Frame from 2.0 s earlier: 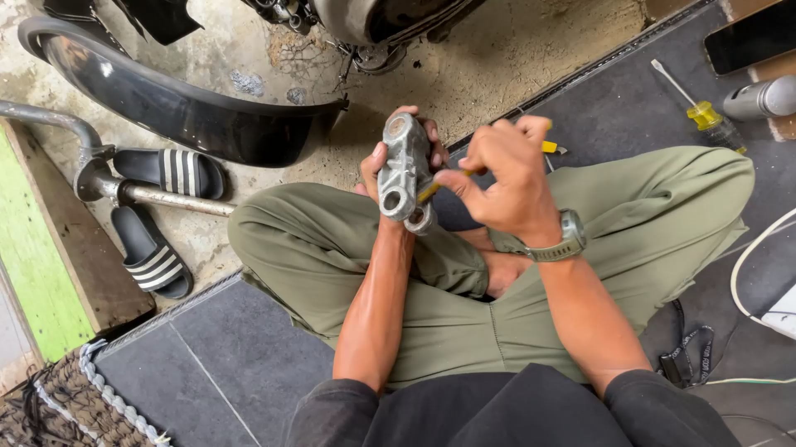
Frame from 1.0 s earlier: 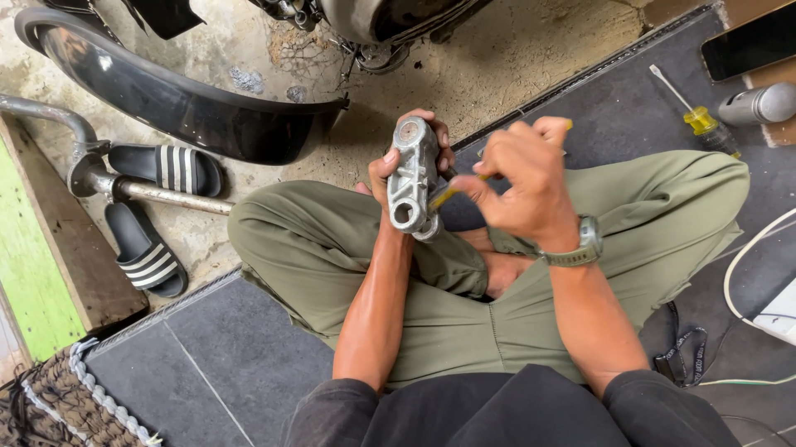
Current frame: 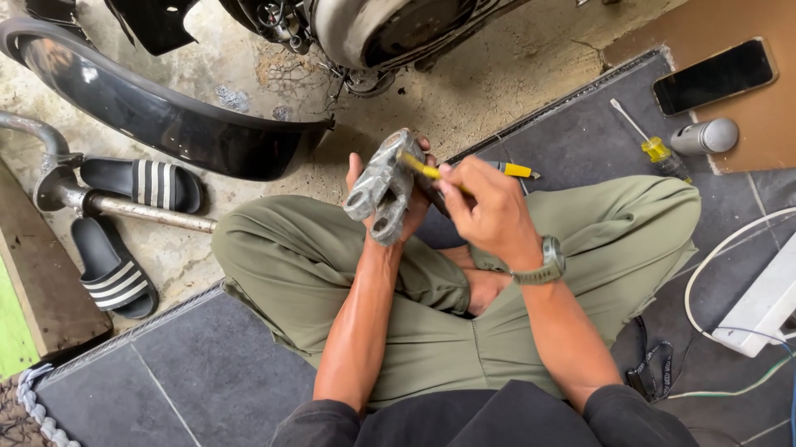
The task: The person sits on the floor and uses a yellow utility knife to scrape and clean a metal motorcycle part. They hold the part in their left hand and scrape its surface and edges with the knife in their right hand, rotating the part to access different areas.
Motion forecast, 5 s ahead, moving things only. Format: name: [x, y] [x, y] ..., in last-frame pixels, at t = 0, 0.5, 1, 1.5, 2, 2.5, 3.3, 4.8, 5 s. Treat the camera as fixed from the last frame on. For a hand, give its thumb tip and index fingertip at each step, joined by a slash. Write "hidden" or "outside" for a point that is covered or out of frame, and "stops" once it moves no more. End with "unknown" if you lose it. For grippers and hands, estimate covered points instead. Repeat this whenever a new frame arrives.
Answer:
yellow-handled wire brush: [445, 180] [444, 173] [434, 180] [431, 183] [430, 170] [437, 191] [429, 174] [405, 203] [409, 194]
left hand: [353, 158]/[407, 136] [355, 157]/[406, 134] [351, 153]/[411, 138] [341, 152]/[406, 130] [361, 156]/[421, 140] [347, 155]/[416, 139] [366, 155]/[424, 141] [360, 153]/[431, 149] [360, 152]/[434, 160]
right hand: [442, 183]/[447, 188] [442, 176]/[448, 184] [430, 182]/[439, 195] [438, 193]/[449, 210] [431, 171]/[440, 195] [442, 196]/[450, 209] [432, 178]/[438, 195] [405, 208]/[413, 219] [410, 200]/[421, 213]

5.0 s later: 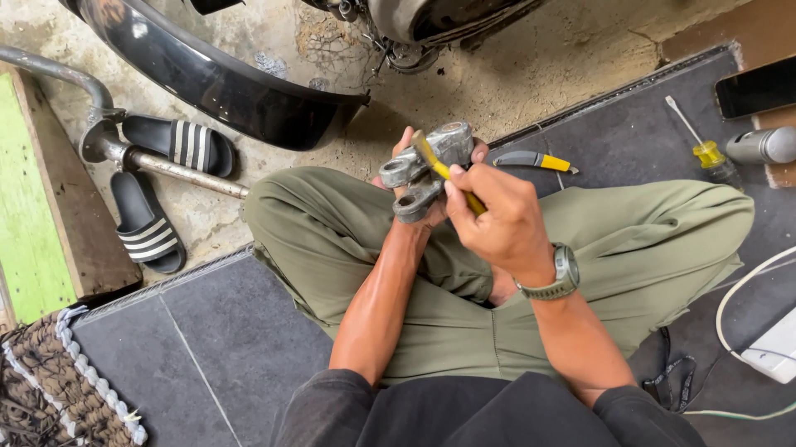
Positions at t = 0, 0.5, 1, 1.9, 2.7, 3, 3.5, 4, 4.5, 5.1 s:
grey metal motorcycle suspension link: [425, 169] [433, 164] [439, 165] [446, 158] [446, 155] [441, 153] [453, 147] stops
yellow-handled wire brush: [449, 175] [446, 183] [497, 154] [505, 151] [553, 136] [557, 135] [516, 144] [572, 129] [515, 148] [524, 143]
left hand: [399, 128]/[475, 144] [412, 132]/[474, 128] [410, 129]/[473, 144] [419, 117]/[465, 143] [419, 116]/[455, 135] [413, 122]/[438, 118] [425, 118]/[423, 114] stops
right hand: [450, 181]/[459, 196] [443, 186]/[452, 203] [487, 155]/[486, 153] [476, 151]/[494, 162] [528, 135]/[542, 148] [529, 133]/[544, 145] [485, 148]/[503, 160] [545, 127]/[560, 142] [483, 153]/[500, 167] [494, 142]/[506, 161]

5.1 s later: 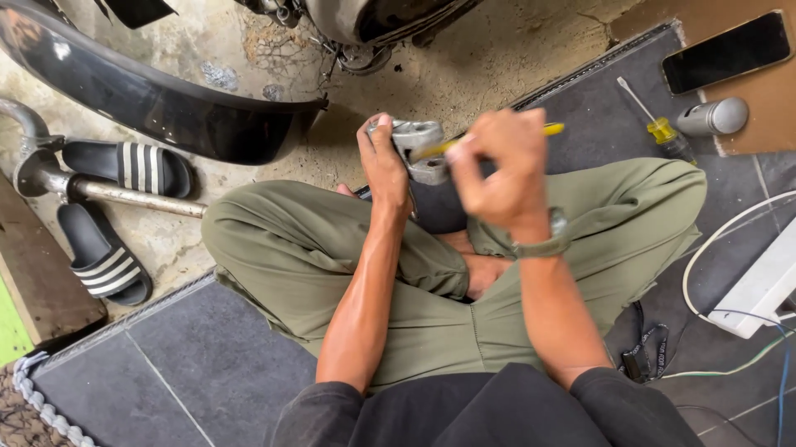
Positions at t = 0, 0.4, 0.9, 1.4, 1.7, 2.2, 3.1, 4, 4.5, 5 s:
grey metal motorcycle suspension link: [419, 147] [416, 134] [408, 154] [410, 154] [407, 155] [406, 149] [406, 166] [412, 164] [403, 166] [402, 164]
yellow-handled wire brush: [483, 142] [450, 161] [503, 150] [521, 142] [530, 139] [452, 173] [493, 150] [529, 135] [484, 153] [505, 138]
left hand: [382, 118]/[380, 115] [395, 115]/[386, 110] [378, 122]/[384, 114] [383, 120]/[392, 111] [375, 123]/[386, 111] [379, 125]/[398, 111] [382, 129]/[415, 119] [389, 126]/[416, 114] stops
right hand: [453, 143]/[467, 162] [413, 169]/[429, 185] [467, 152]/[481, 184] [482, 141]/[492, 167] [490, 143]/[508, 165] [413, 181]/[435, 204] [467, 153]/[485, 179] [503, 132]/[518, 148] [457, 157]/[475, 173] [480, 139]/[500, 153]

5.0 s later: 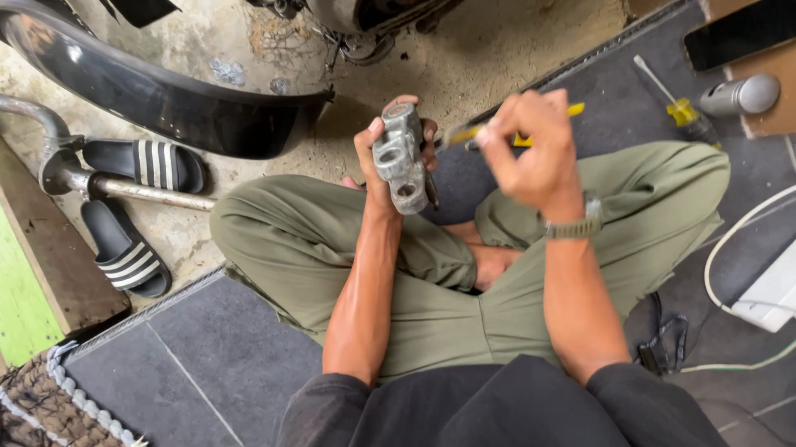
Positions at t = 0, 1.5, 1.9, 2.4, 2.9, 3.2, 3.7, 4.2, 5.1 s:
yellow-handled wire brush: [505, 127] [478, 146] [475, 137] [511, 122] [494, 134] [501, 133] [486, 151] [521, 117] [531, 111]
left hand: [375, 123]/[414, 100] [373, 122]/[416, 102] [378, 120]/[427, 114] [374, 115]/[423, 106] [361, 119]/[407, 99] [366, 129]/[404, 104] [380, 136]/[414, 108] [386, 138]/[417, 113] [377, 144]/[407, 110]
right hand: [480, 128]/[500, 143] [446, 154]/[468, 170] [441, 143]/[459, 154] [476, 127]/[493, 140] [460, 142]/[475, 156] [463, 146]/[480, 155] [440, 171]/[464, 184] [475, 131]/[506, 148] [490, 124]/[510, 131]

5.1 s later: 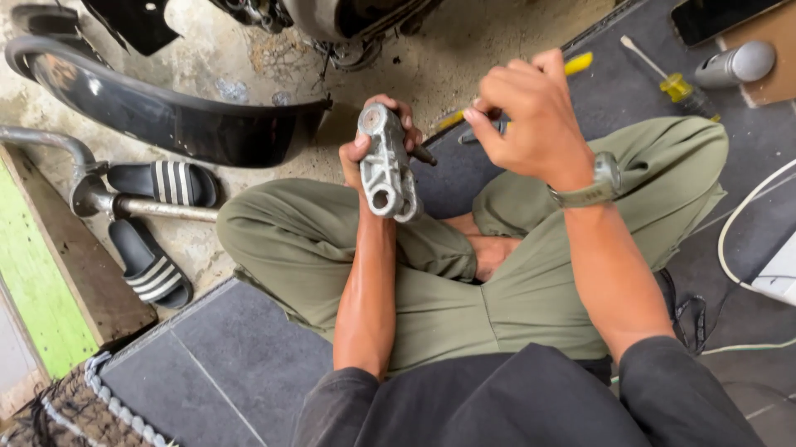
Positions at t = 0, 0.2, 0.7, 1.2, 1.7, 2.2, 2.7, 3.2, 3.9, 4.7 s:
grey metal motorcycle suspension link: [387, 161] [397, 155] [421, 113] [433, 107] [425, 114] [424, 114] [412, 114] [413, 114] [413, 115] [420, 113]
yellow-handled wire brush: [507, 96] [513, 110] [496, 103] [506, 75] [492, 77] [485, 82] [450, 110] [456, 92] [458, 108] [476, 80]
left hand: [364, 142]/[391, 107] [376, 136]/[385, 99] [376, 118]/[374, 89] [399, 116]/[394, 88] [415, 124]/[397, 110] [367, 114]/[394, 118] [374, 114]/[397, 94] [379, 121]/[395, 94] [380, 122]/[395, 92] [381, 115]/[409, 97]
right hand: [469, 113]/[489, 117] [490, 113]/[498, 112] [460, 131]/[470, 90] [480, 89]/[485, 92] [469, 86]/[491, 109] [479, 85]/[482, 76] [443, 113]/[448, 118] [451, 93]/[454, 98] [446, 105]/[451, 113] [468, 72]/[476, 75]

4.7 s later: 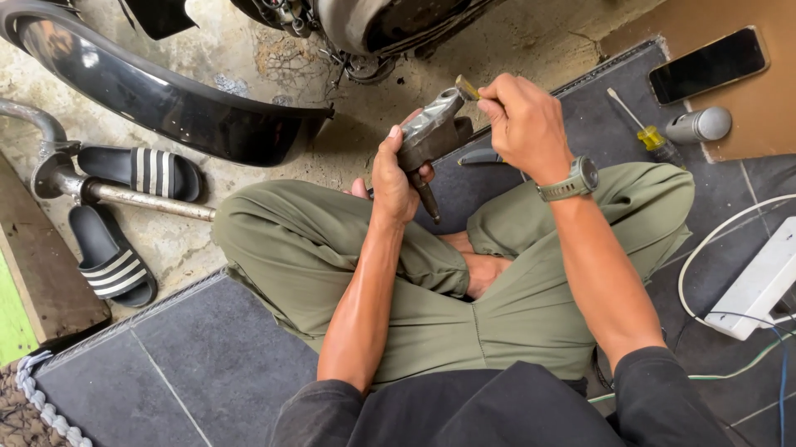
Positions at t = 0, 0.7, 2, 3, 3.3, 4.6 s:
grey metal motorcycle suspension link: [433, 132] [431, 132] [425, 132] [421, 126] stops
yellow-handled wire brush: [490, 107] [507, 91] [489, 107] [484, 129] [479, 128] [475, 127]
left hand: [396, 129]/[422, 115] [394, 127]/[422, 115] [395, 133]/[416, 113] [389, 132]/[403, 108] stops
right hand: [484, 99]/[491, 103] [470, 87]/[485, 103] [449, 90]/[465, 107] [445, 109]/[463, 117] [439, 114]/[457, 124] [428, 122]/[454, 127]

